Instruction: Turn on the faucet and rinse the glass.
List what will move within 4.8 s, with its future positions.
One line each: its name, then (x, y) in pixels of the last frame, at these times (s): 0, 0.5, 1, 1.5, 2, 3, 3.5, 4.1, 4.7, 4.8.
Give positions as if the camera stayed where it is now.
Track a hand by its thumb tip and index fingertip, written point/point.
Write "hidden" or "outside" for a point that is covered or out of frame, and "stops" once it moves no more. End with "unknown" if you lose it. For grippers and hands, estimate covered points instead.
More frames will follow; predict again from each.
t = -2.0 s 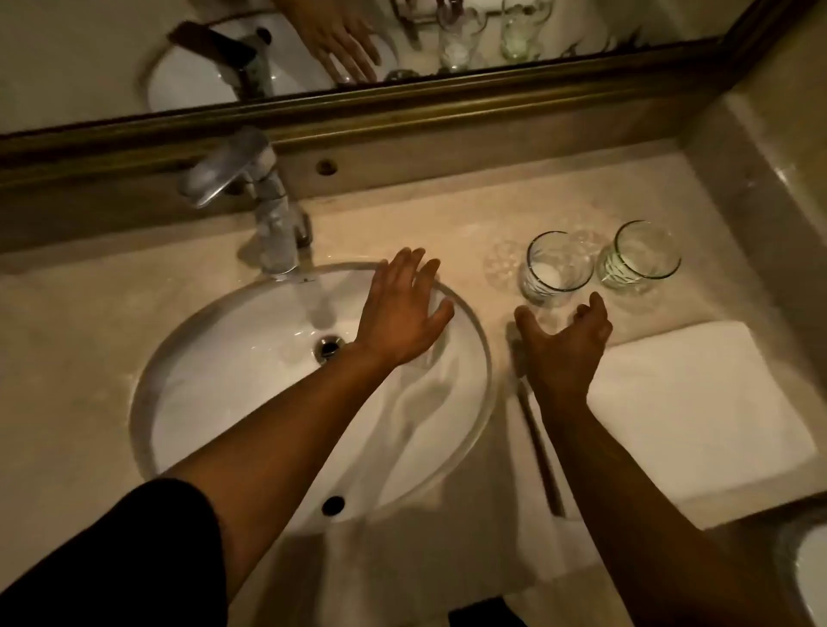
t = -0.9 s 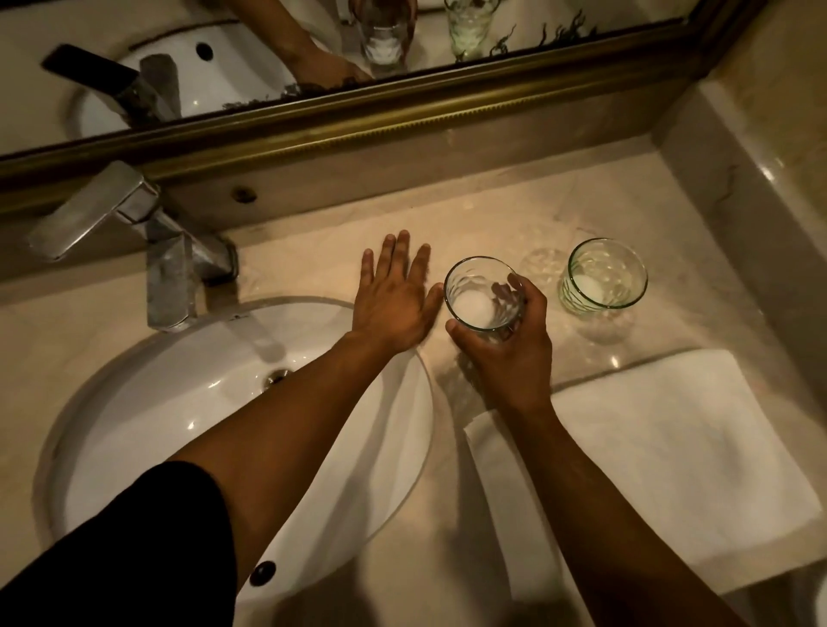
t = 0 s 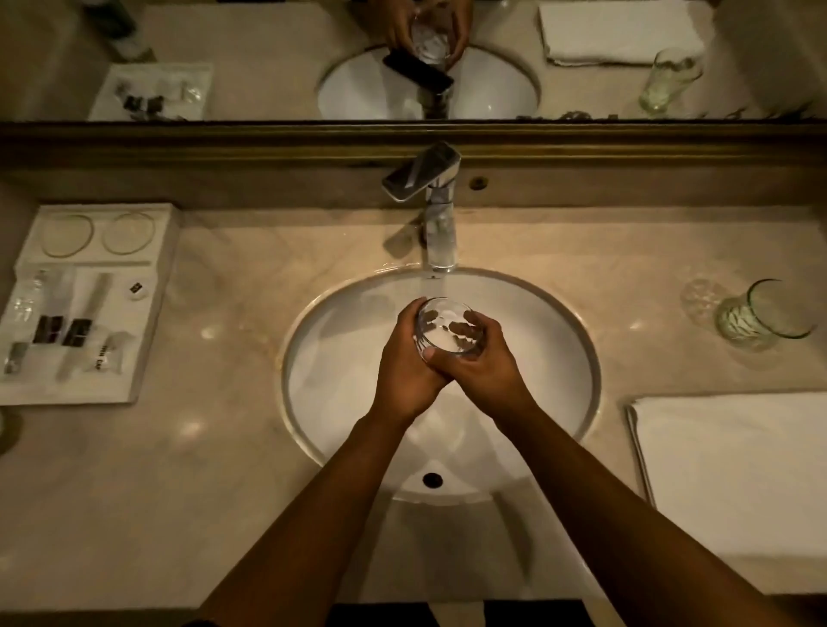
clear drinking glass: (447, 330) (430, 303) (437, 289) (434, 292) (436, 296) (432, 308) (445, 320) (432, 322) (418, 317) (419, 319)
left hand: (467, 362)/(431, 303) (461, 327)/(414, 285) (464, 314)/(420, 271) (461, 318)/(417, 276) (463, 323)/(422, 279) (446, 343)/(424, 289) (428, 315)/(435, 308) (427, 326)/(424, 322) (410, 315)/(415, 304) (409, 313)/(415, 305)
right hand: (426, 353)/(463, 315) (432, 209)/(447, 152) (407, 202)/(404, 154) (409, 197)/(404, 155) (411, 189)/(410, 148) (458, 321)/(456, 292) (457, 325)/(442, 324) (426, 325)/(430, 318) (439, 321)/(431, 314) (446, 320)/(440, 306)

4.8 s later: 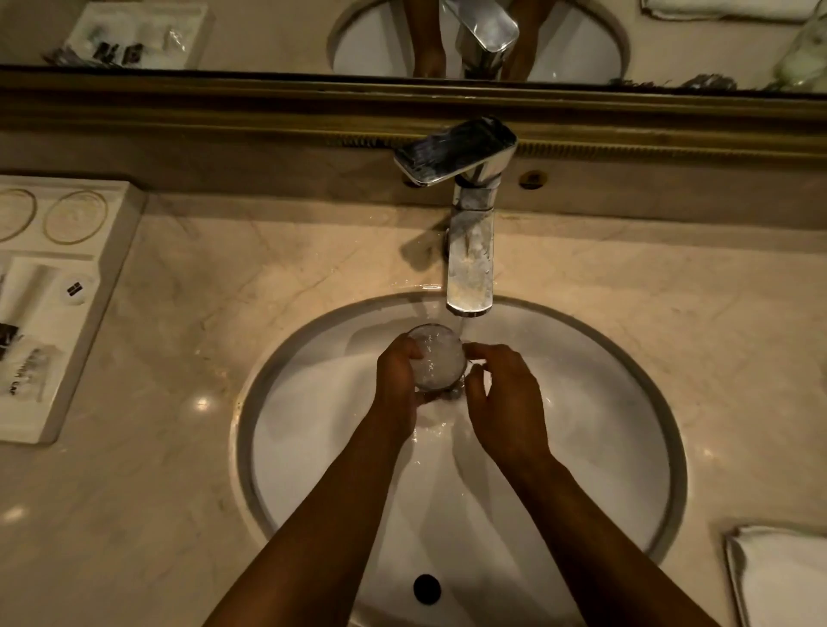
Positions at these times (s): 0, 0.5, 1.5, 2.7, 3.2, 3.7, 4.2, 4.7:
clear drinking glass: (434, 359) (437, 371) (438, 355) (453, 339) (452, 354) (454, 340) (443, 357) (454, 344)
left hand: (421, 349)/(430, 336) (421, 335)/(440, 349) (423, 329)/(450, 349) (436, 341)/(462, 345) (445, 340)/(464, 359) (441, 332)/(459, 343) (437, 335)/(458, 348) (451, 328)/(459, 333)
right hand: (469, 368)/(464, 347) (430, 400)/(422, 391) (441, 401)/(415, 373) (416, 347)/(426, 346) (434, 391)/(431, 379) (418, 346)/(426, 348) (441, 337)/(437, 354) (478, 323)/(457, 345)

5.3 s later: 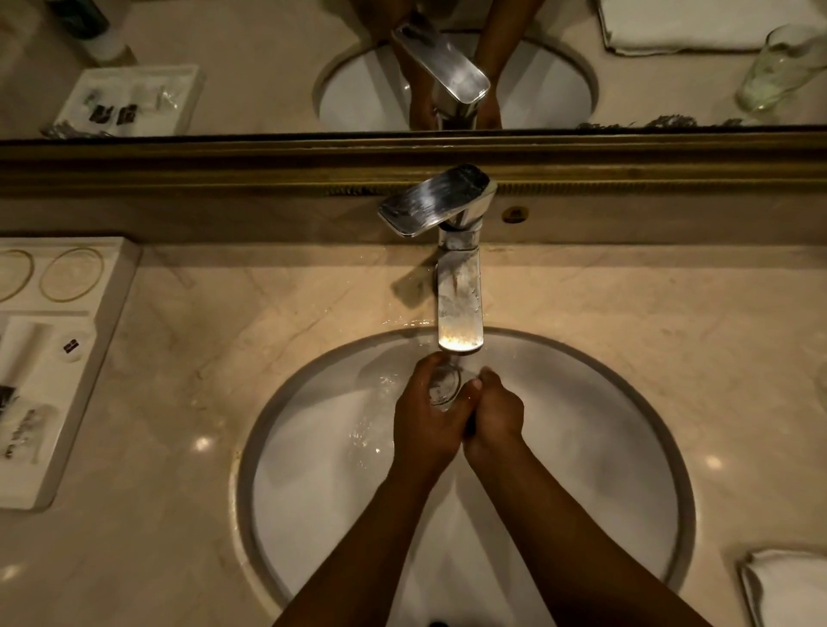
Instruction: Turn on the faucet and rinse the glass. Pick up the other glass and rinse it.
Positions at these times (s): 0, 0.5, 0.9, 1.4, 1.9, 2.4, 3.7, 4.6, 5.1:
clear drinking glass: (451, 385) (444, 379) (448, 397) (441, 379) (455, 391) (448, 394) (452, 430) (498, 476) (666, 397)
left hand: (473, 381)/(454, 360) (428, 347)/(441, 349) (429, 370)/(441, 368) (428, 370)/(448, 378) (446, 369)/(467, 382) (438, 368)/(466, 392) (422, 397)/(458, 424) (515, 471)/(502, 436) (746, 476)/(653, 364)
right hand: (475, 377)/(457, 381) (444, 387)/(456, 365) (457, 365)/(456, 357) (431, 416)/(418, 404) (439, 412)/(432, 407) (440, 427)/(436, 419) (445, 411)/(438, 415) (526, 473)/(515, 446) outside

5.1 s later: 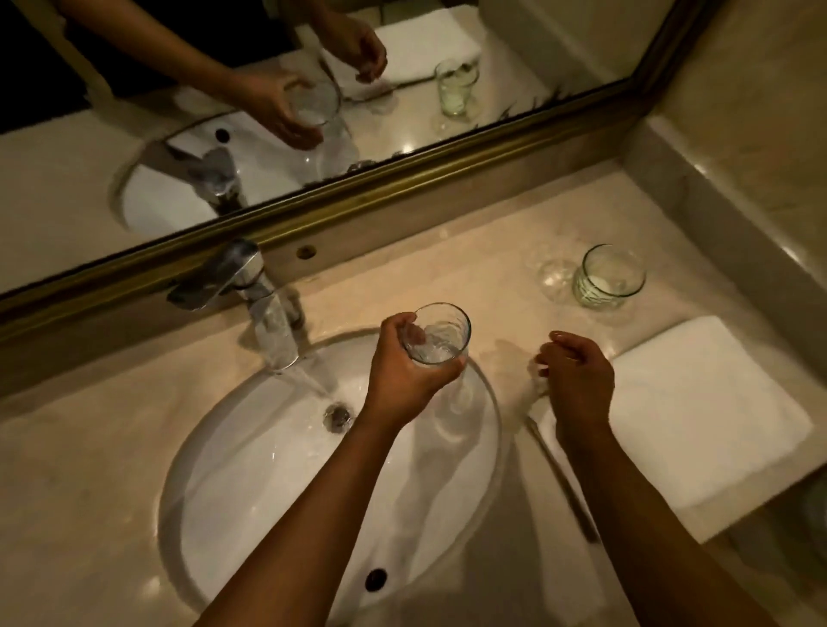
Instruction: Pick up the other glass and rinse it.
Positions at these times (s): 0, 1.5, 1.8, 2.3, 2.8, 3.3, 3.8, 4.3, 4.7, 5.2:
clear drinking glass: (435, 336) (506, 301) stops
green-tinted drinking glass: (606, 278) (581, 295) (411, 390) (322, 409) (311, 392) (311, 403) (308, 391) (308, 393) (318, 395) (317, 394)
left hand: (467, 364)/(417, 320) (464, 333)/(451, 323) (357, 386)/(388, 397) (299, 396)/(327, 393) (291, 379)/(300, 371) (301, 384)/(323, 388) (289, 393)/(311, 386) (294, 389)/(316, 392) (310, 393)/(315, 402) (300, 393)/(320, 387)
right hand: (544, 352)/(548, 337) (540, 336)/(588, 275) (390, 432)/(421, 364) (312, 432)/(322, 381) (323, 416)/(311, 406) (304, 434)/(314, 428) (277, 411)/(292, 416) (283, 409)/(304, 412) (287, 421)/(302, 423) (290, 389)/(308, 416)

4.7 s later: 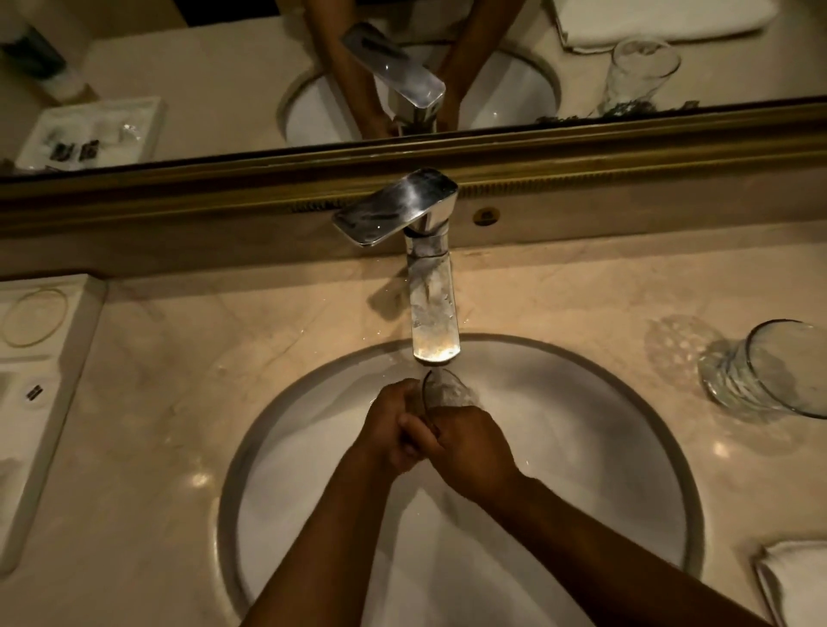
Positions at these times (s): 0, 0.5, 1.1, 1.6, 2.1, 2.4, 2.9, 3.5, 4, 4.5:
green-tinted drinking glass: (441, 398) (438, 395) (431, 394) (434, 380) (436, 388) (436, 380) (430, 393) (439, 401) (448, 394) (445, 405)
left hand: (427, 389)/(434, 405) (417, 385)/(439, 386) (419, 368)/(438, 400) (418, 372)/(429, 377) (413, 372)/(433, 390) (418, 379)/(431, 383) (418, 368)/(430, 416) (440, 381)/(439, 372) (446, 365)/(443, 362) (436, 381)/(443, 373)
right hand: (401, 420)/(410, 424) (414, 379)/(419, 417) (410, 406)/(426, 419) (409, 372)/(413, 396) (404, 402)/(407, 408) (410, 373)/(416, 404) (417, 401)/(418, 414) (457, 367)/(425, 385) (461, 365)/(438, 385) (459, 396)/(449, 408)

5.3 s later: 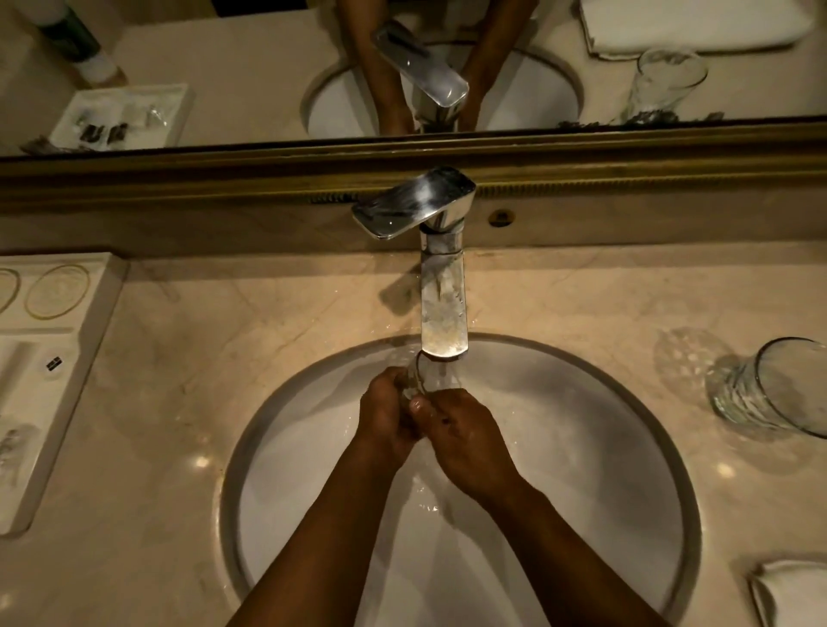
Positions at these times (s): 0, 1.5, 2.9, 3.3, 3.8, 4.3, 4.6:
green-tinted drinking glass: (433, 381) (433, 383) (438, 390) (438, 377) (423, 406) (448, 400) (452, 415)
left hand: (411, 375)/(427, 380) (426, 381)/(437, 392) (427, 372)/(444, 398) (414, 377)/(430, 394) (423, 381)/(454, 411) (421, 372)/(439, 377) (419, 383)/(436, 403)
right hand: (411, 400)/(406, 408) (419, 369)/(426, 399) (413, 410)/(411, 407) (407, 373)/(415, 393) (417, 437)/(431, 371) (423, 412)/(451, 384) (424, 414)/(468, 407)

